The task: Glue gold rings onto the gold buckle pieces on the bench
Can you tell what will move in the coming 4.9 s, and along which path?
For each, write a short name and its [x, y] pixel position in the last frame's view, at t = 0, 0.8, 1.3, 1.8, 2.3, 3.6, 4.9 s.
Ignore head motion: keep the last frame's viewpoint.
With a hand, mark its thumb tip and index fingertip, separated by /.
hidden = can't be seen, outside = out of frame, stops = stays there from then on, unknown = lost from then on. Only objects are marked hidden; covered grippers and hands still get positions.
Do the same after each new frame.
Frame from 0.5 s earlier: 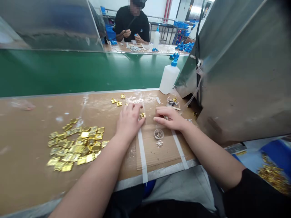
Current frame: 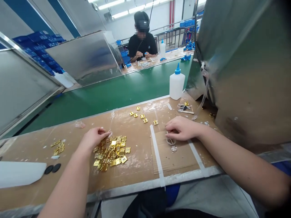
left hand: [111, 133]/[105, 135] [161, 118]/[162, 119] [165, 125]/[162, 118] [167, 127]/[163, 123] [167, 127]/[162, 123] [168, 129]/[162, 125] [164, 124]/[162, 120]
right hand: [166, 136]/[176, 135] [169, 136]/[177, 135] [170, 114]/[173, 121] [166, 116]/[170, 122] [167, 119]/[175, 124] [165, 118]/[173, 123] [165, 126]/[166, 124]

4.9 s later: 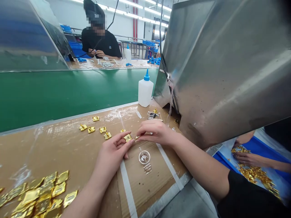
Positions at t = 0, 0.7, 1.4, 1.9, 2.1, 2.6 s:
gold buckle piece: [128, 138] [127, 136] [128, 137] [127, 134] [130, 137] [111, 133]
thin wooden glue stick: [145, 134] [135, 132] [142, 152] stops
gold ring: hidden hidden [129, 136] [127, 133] [131, 136] [111, 134]
left hand: [135, 138]/[132, 133] [133, 137]/[130, 130] [132, 139]/[134, 131] [129, 137]/[133, 129] [130, 137]/[134, 131] [116, 131]/[113, 128]
right hand: [137, 141]/[138, 138] [135, 135]/[128, 132] [133, 136]/[131, 135] [129, 136]/[131, 133] [129, 145]/[127, 125] [136, 136]/[128, 126]

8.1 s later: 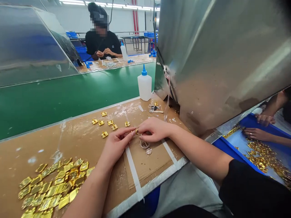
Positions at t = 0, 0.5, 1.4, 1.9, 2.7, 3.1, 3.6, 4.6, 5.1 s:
gold buckle piece: [133, 133] [134, 132] [135, 134] [135, 133] [129, 130] [129, 129] [130, 128] stops
thin wooden glue stick: hidden hidden [137, 127] [138, 128] [143, 139] stops
gold ring: [137, 131] [137, 131] [137, 131] [137, 131] [137, 131] [138, 131] [137, 116] [158, 107] [158, 109]
left hand: [136, 132]/[136, 130] [139, 135]/[135, 129] [140, 135]/[135, 131] [140, 135]/[136, 130] [135, 131]/[130, 126] stops
right hand: [141, 138]/[148, 137] [144, 138]/[149, 139] [138, 121]/[144, 126] [138, 124]/[146, 127] [138, 129]/[142, 130] [139, 134]/[140, 133] [138, 114]/[140, 118] [157, 106]/[155, 113] [157, 108]/[156, 114]

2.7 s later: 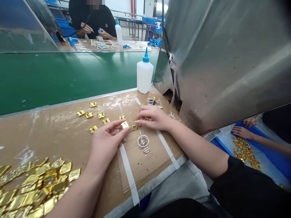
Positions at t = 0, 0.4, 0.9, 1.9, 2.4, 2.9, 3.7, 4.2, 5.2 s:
gold buckle piece: [125, 125] [123, 125] [124, 124] [126, 121] [125, 121] [125, 121] [125, 122] [123, 122] [121, 118]
gold ring: [135, 127] [135, 126] [136, 109] [164, 101] [164, 102] [148, 101] [136, 112] [121, 121] [121, 116]
left hand: [133, 127]/[126, 121] [132, 126]/[125, 121] [132, 125]/[126, 120] [132, 125]/[125, 121] [132, 125]/[125, 120] [132, 124]/[125, 119] [132, 124]/[127, 119] [130, 123]/[127, 120] [128, 121]/[127, 117]
right hand: [136, 125]/[140, 126] [136, 130]/[137, 129] [137, 107]/[139, 112] [163, 99]/[158, 107] [164, 101]/[160, 109] [148, 101]/[147, 105] [133, 116]/[137, 115] [126, 121]/[128, 126] [125, 119]/[131, 120]

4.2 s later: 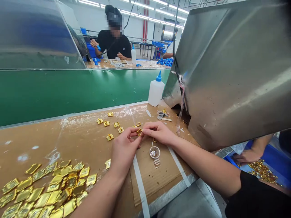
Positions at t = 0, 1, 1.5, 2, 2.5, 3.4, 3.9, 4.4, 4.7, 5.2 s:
gold buckle piece: [139, 133] [140, 128] [140, 128] [123, 124] [88, 137] [86, 143] stops
gold buckle piece: hidden hidden hidden hidden hidden [130, 147] [141, 132] [143, 135] stops
thin wooden glue stick: [153, 148] [153, 148] [153, 148] [153, 148] [153, 148] [153, 143] [153, 140] [148, 129] stops
gold ring: [139, 131] [139, 127] [140, 127] [121, 126] [88, 137] [85, 142] stops
left hand: [144, 133]/[141, 130] [143, 132]/[141, 128] [143, 129]/[141, 126] [129, 124]/[123, 123] [97, 137]/[89, 135] [133, 147]/[129, 150] [147, 134]/[146, 127] stops
right hand: [142, 131]/[142, 136] [141, 130]/[145, 131] [144, 129]/[145, 126] [151, 123]/[150, 124] [147, 130]/[146, 132] [153, 149]/[162, 149] [151, 132]/[161, 136] [148, 123]/[155, 130] [147, 125]/[155, 131] [148, 126]/[156, 132]

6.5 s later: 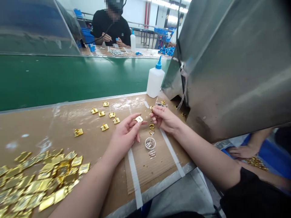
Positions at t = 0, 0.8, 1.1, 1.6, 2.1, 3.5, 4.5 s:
gold buckle piece: [139, 119] [143, 118] [142, 119] [145, 125] [142, 126] [74, 124] [81, 121]
gold ring: [152, 108] [150, 111] [146, 116] [145, 123] [142, 124] [74, 123] [81, 120]
left hand: [144, 121]/[142, 114] [147, 123]/[142, 114] [145, 122]/[143, 116] [147, 126]/[150, 121] [144, 126]/[146, 122] [78, 124]/[74, 122] [138, 124]/[136, 126]
right hand: [152, 109]/[152, 111] [150, 111]/[151, 115] [145, 117]/[145, 118] [144, 123]/[141, 123] [145, 126]/[139, 126] [150, 116]/[144, 118] [153, 138]/[159, 139]

